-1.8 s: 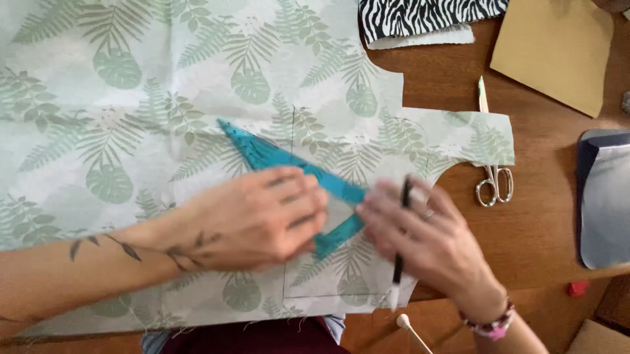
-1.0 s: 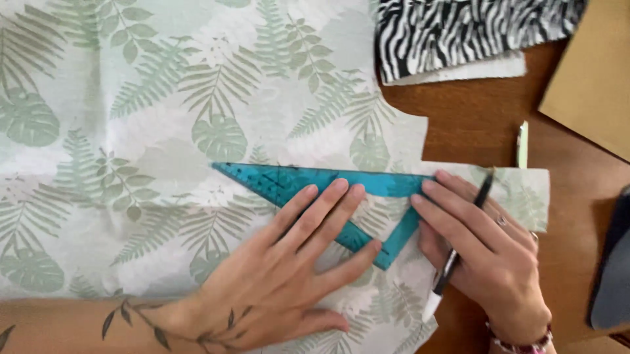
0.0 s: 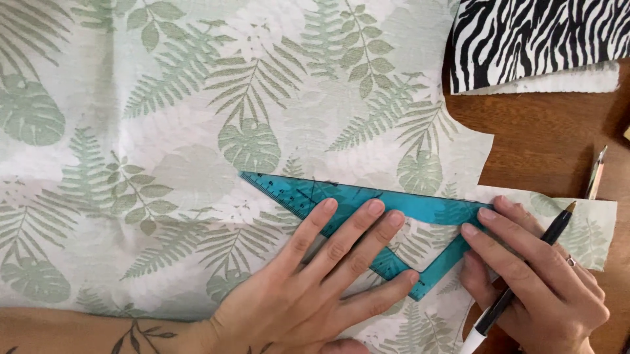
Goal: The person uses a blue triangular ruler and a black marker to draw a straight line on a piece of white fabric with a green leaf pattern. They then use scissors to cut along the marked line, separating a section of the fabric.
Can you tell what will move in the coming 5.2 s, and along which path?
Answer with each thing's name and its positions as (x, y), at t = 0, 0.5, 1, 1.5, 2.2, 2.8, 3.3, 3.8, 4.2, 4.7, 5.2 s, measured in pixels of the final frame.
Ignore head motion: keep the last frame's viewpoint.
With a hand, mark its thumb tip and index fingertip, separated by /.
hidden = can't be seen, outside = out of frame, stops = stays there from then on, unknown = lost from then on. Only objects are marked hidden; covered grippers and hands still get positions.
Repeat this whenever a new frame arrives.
blue triangular ruler: (382, 214) (385, 215) (382, 213) (382, 213) (383, 211) (381, 213) (380, 211) (382, 207) (357, 205) (344, 214) (390, 261)
black marker with white cap: (518, 280) (518, 279) (518, 278) (519, 279) (520, 278) (519, 279) (598, 234) (558, 216) (505, 225) (466, 205) (497, 294)
left hand: outside/(423, 271) outside/(423, 268) outside/(424, 269) outside/(426, 271) outside/(426, 270) outside/(424, 271) outside/(422, 270) outside/(428, 271) outside/(430, 271) outside/(428, 277) outside/(413, 295)
right hand: (470, 245)/(466, 233) (471, 248)/(465, 230) (470, 245)/(465, 231) (471, 245)/(466, 229) (471, 249)/(468, 230) (468, 248)/(469, 231) (573, 260)/(568, 246) (545, 219)/(574, 216) (447, 220)/(474, 213) (404, 200)/(395, 203) unknown

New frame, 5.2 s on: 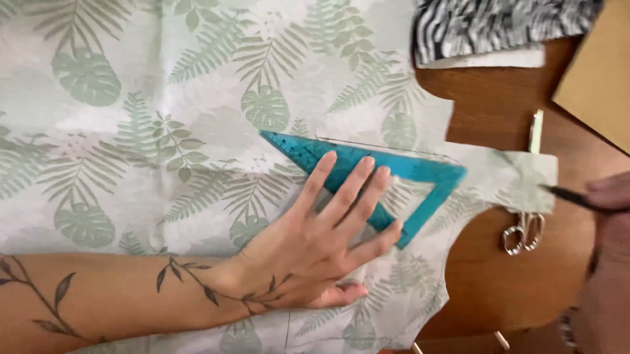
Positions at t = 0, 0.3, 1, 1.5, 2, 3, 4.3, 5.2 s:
blue triangular ruler: (379, 173) (383, 245) (581, 265) (565, 272) stops
black marker with white cap: (461, 210) (475, 246) outside outside (596, 263) stops
silver scissors: (527, 216) (527, 216) (527, 216) (527, 216) (527, 216) outside outside outside
white fabric with green leaf pattern: (212, 152) (212, 152) (212, 152) (212, 152) (212, 152) (228, 170) (206, 231) (206, 231)
left hand: (367, 297)/(399, 224) (395, 321)/(400, 307) outside outside outside (356, 303)/(357, 297) (262, 315)/(292, 275) outside/(274, 243)

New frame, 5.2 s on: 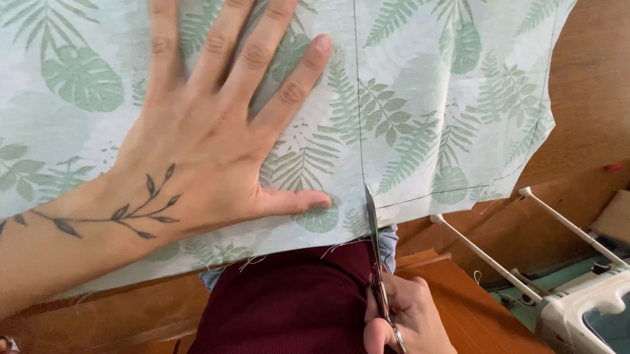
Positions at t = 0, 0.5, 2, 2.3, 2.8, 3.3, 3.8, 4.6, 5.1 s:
silver scissors: (378, 265) (381, 267) (381, 244) (376, 247) (380, 258) (387, 258) (383, 253) (379, 252) (376, 253)
left hand: (334, 214)/(327, 33) (334, 209)/(326, 39) (254, 166)/(275, 151) (289, 140)/(316, 142) (238, 289)/(255, 256) (320, 233)/(320, 198) (315, 184)/(309, 116) (315, 177)/(310, 111) (313, 177)/(309, 109)
right hand: (379, 330)/(381, 328) (368, 326)/(388, 328) (371, 311)/(384, 303) (362, 309)/(385, 298) (379, 331)/(375, 308) (406, 334)/(392, 309) (406, 315)/(393, 311) (379, 315)/(379, 316) (363, 314)/(378, 319)

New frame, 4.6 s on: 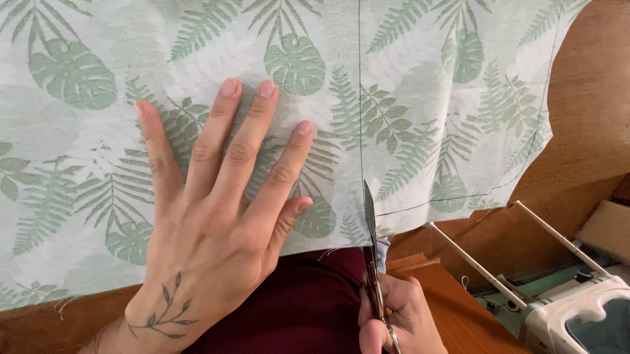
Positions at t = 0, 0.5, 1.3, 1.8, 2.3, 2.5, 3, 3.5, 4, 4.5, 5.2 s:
silver scissors: (374, 264) (372, 264) (368, 264) (369, 248) (372, 241) (371, 242) (368, 244) (378, 239) (373, 197) (375, 197) (378, 219)
left hand: (313, 189)/(310, 122) (311, 189)/(309, 120) (311, 196)/(302, 119) (307, 195)/(298, 120) (309, 193)/(300, 118) (307, 193)/(299, 117) (306, 194)/(298, 120) (250, 206)/(248, 6) (312, 125)/outside (320, 119)/outside (316, 119)/outside
right hand: (375, 332)/(373, 329) (358, 329)/(372, 332) (334, 315)/(373, 329) (365, 319)/(349, 315) (340, 308)/(366, 313) (334, 307)/(363, 315) (340, 303)/(368, 314) (349, 306)/(380, 319) (350, 276)/(370, 285) (353, 255)/(379, 287) (358, 295)/(373, 297)

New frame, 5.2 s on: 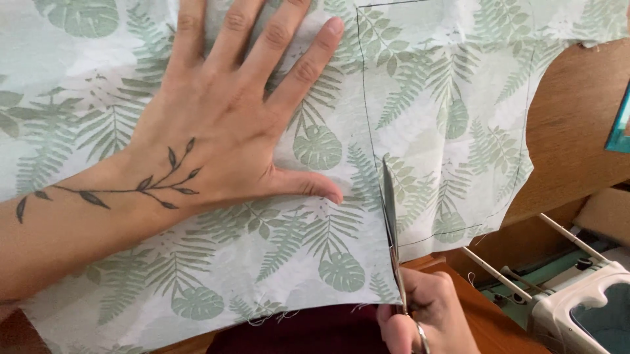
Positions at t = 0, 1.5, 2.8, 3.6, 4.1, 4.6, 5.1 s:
silver scissors: (395, 254) (392, 219) (389, 195) (388, 148) (387, 152) (390, 157) (382, 112)
left hand: (348, 202)/(338, 14) (345, 198)/(339, 6) (345, 192)/(337, 1) (344, 195)/outside (339, 190)/outside stops
right hand: (385, 324)/(398, 325) (391, 288)/(401, 287) (373, 257)/(403, 267) (395, 222)/(402, 231) (387, 218)/(408, 233) (365, 211)/(407, 237) (384, 183)/(403, 206)

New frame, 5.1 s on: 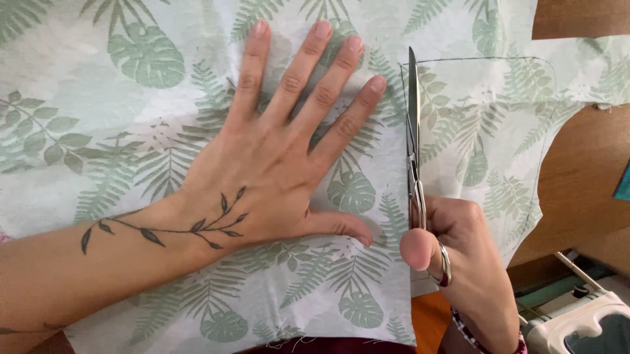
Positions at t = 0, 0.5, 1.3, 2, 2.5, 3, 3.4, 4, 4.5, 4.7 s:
silver scissors: (415, 169) (417, 165) (420, 177) (575, 232) outside outside outside outside outside outside
white fabric with green leaf pattern: (266, 155) (266, 155) (266, 155) (266, 155) (357, 148) (383, 128) (388, 134) (363, 124) stops
left hand: (377, 251)/(388, 78) (375, 248)/(387, 76) (377, 252)/(389, 77) (391, 233)/(380, 91) (557, 231)/outside (563, 192)/(602, 116) (603, 147)/(600, 107) (589, 123)/(575, 115) (588, 112)/(557, 82) (606, 115)/(559, 80)
right hand: (419, 244)/(425, 252) (410, 230)/(430, 247) (440, 256)/(421, 264) (608, 326)/(500, 299) outside/(628, 275) outside outside outside outside outside

